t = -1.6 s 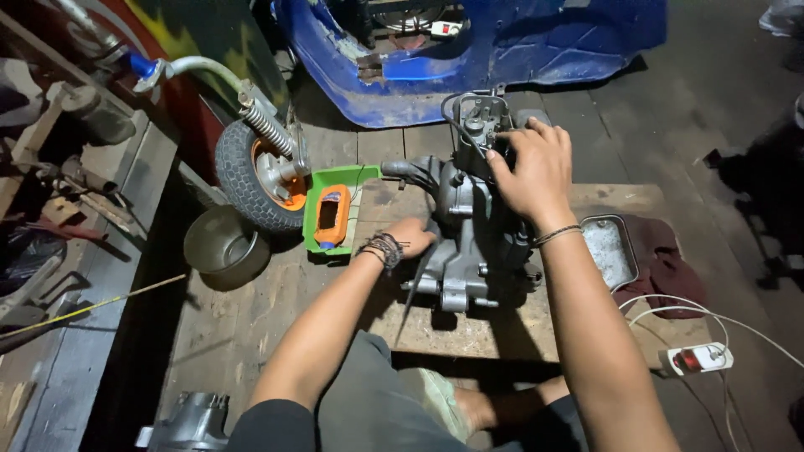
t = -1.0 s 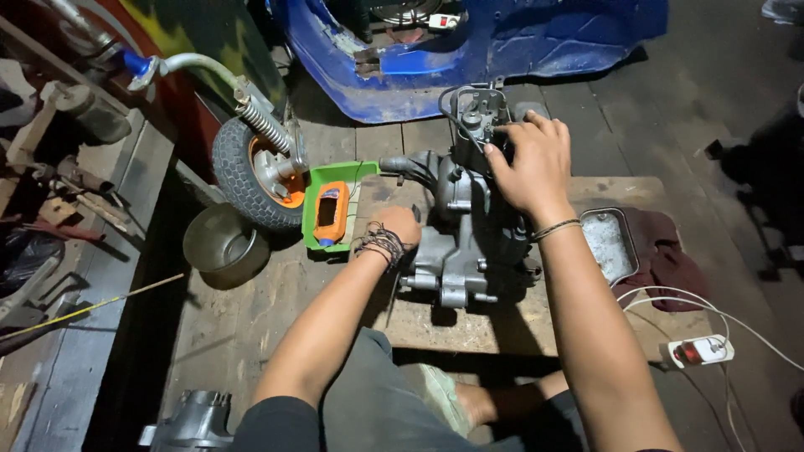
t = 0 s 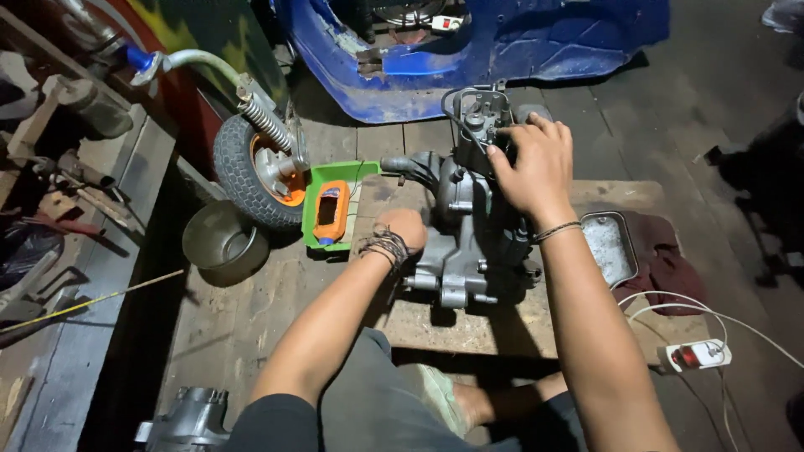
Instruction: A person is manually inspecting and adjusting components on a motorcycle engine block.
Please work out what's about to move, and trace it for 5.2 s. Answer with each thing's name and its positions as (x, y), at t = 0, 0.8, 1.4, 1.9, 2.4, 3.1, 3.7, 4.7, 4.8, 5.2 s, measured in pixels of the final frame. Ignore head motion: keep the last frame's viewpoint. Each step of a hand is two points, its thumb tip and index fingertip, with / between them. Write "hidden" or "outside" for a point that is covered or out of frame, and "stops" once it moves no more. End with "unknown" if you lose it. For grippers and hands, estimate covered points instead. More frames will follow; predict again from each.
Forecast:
thin black rubber strip: (403, 267) (404, 266) (414, 273) (410, 274) (426, 272) (416, 270) (414, 270) (410, 269) (418, 274) (424, 275)
left hand: (419, 229)/(408, 229) (413, 222)/(403, 227) (432, 227)/(421, 233) (423, 224)/(409, 228) (438, 230)/(428, 234) (427, 228)/(416, 228) (432, 229)/(420, 232) (422, 225)/(408, 230) (431, 229)/(418, 235) (438, 233)/(427, 231)

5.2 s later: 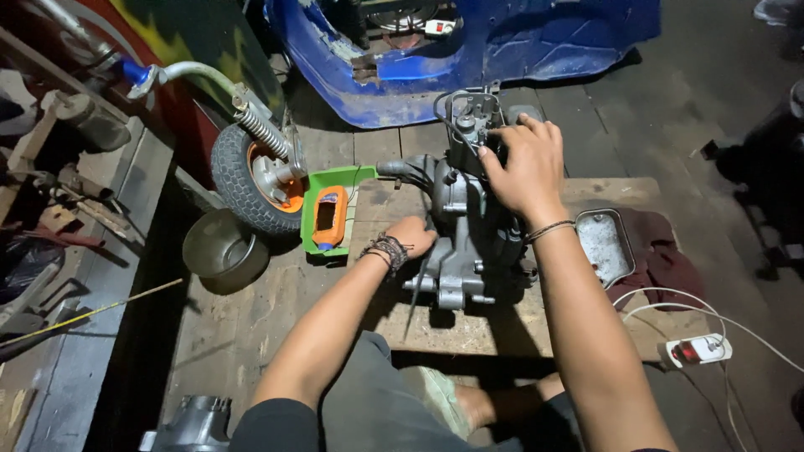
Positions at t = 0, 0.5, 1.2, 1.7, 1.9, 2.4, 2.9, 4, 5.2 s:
left hand: (432, 234)/(422, 232) (433, 231)/(421, 236) (431, 231)/(420, 235) (419, 223)/(411, 230) (431, 230)/(422, 236) (419, 221)/(408, 229) (428, 230)/(417, 235) (427, 231)/(414, 235) (437, 234)/(426, 242)

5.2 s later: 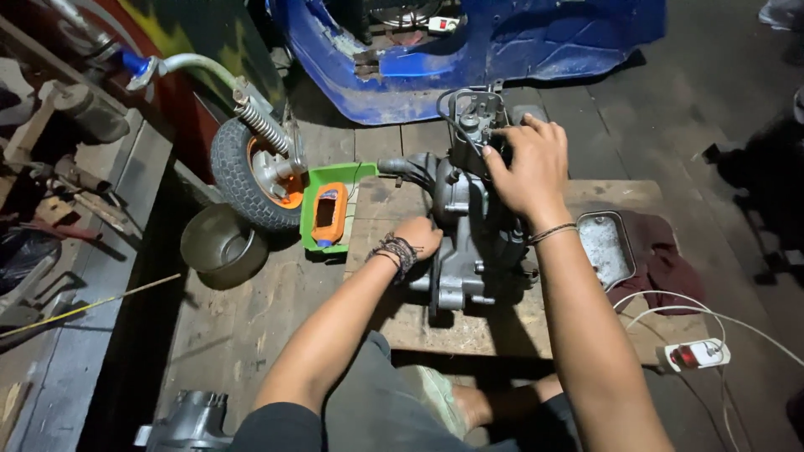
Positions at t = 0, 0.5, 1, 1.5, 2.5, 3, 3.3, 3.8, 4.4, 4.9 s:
thin black rubber strip: (435, 272) (418, 271) (425, 265) (432, 270) (430, 269) (427, 273) (431, 277) (432, 231) (430, 225) (429, 224)
left hand: (439, 231)/(427, 239) (432, 228)/(417, 236) (428, 222)/(416, 234) (436, 226)/(429, 238) (436, 227)/(425, 233) (436, 229)/(423, 234) (443, 234)/(429, 238) (433, 238)/(425, 233) (419, 225)/(427, 219) (419, 220)/(425, 219)

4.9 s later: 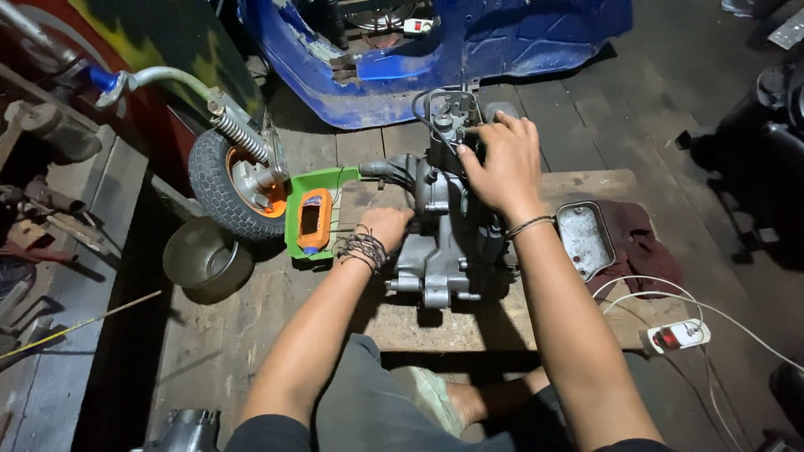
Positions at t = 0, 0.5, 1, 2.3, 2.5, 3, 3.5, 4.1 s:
left hand: (400, 223)/(406, 221) (399, 223)/(404, 220) (390, 220)/(389, 220) (403, 232)/(410, 223) (416, 222)/(420, 224) (410, 231)/(412, 230) (409, 222)/(396, 207) (412, 231)/(403, 223)

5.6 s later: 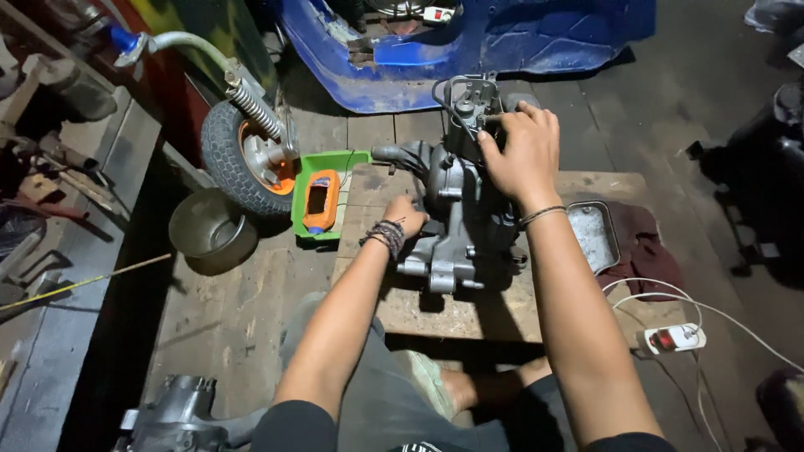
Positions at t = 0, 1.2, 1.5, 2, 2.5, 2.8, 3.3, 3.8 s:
thin black rubber strip: (425, 220) (428, 217) (426, 214) (425, 212) (419, 208) (424, 215) (419, 210) (411, 206)
left hand: (426, 214)/(414, 200) (432, 217)/(421, 208) (428, 212)/(415, 200) (428, 212)/(417, 201) (418, 214)/(410, 204) (421, 220)/(413, 211) (417, 214)/(410, 204) (409, 211)/(402, 203)

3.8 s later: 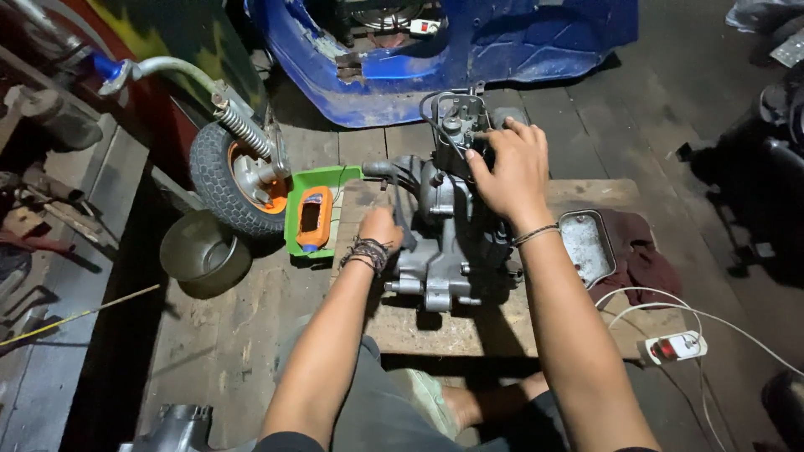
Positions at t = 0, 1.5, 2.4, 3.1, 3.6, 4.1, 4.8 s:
thin black rubber strip: (402, 223) (411, 207) (403, 212) (405, 215) (410, 205) (413, 202) (412, 222)
left hand: (400, 229)/(393, 221) (413, 212)/(400, 192) (399, 218)/(391, 208) (398, 222)/(393, 216) (412, 217)/(408, 210) (414, 207)/(408, 190) (415, 224)/(409, 215)

